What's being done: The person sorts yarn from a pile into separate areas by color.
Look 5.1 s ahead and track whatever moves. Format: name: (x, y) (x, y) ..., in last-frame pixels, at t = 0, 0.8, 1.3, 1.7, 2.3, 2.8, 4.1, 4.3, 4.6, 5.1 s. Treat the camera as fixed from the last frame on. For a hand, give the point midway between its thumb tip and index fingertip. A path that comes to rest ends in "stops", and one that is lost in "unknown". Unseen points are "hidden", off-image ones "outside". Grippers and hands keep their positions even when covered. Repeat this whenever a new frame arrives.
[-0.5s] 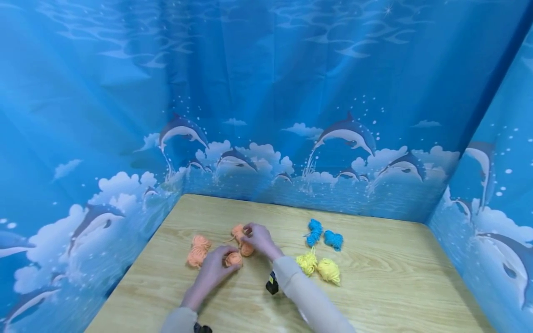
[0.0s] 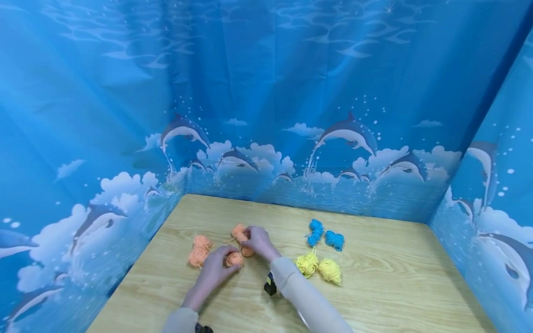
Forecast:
slim orange yarn skein: (243, 240) (251, 232) (268, 230) (277, 235) (279, 239) (279, 241) stops
small orange yarn ball: (236, 260) (236, 260) (236, 260) (236, 260) (236, 260) (234, 259) (246, 243) (248, 241) (254, 236) (262, 239)
left hand: (238, 259) (239, 259) (239, 259) (239, 259) (238, 259) (236, 259) (247, 243) (250, 240) (256, 236) (264, 238)
right hand: (242, 239) (250, 229) (265, 226) (275, 231) (278, 237) (278, 239) (278, 247) stops

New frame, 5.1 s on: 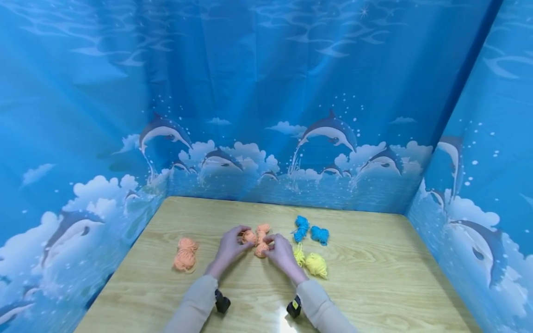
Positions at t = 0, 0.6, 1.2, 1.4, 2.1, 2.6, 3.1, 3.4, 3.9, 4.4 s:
thick orange yarn skein: (186, 254) (186, 254) (186, 254) (186, 254) (186, 254) (186, 254) (189, 253) (193, 244) (202, 237) (218, 235)
left hand: (250, 237) (248, 237) (225, 232) (211, 233) (185, 243) (183, 251) (184, 250) (188, 241) (198, 235) (214, 232)

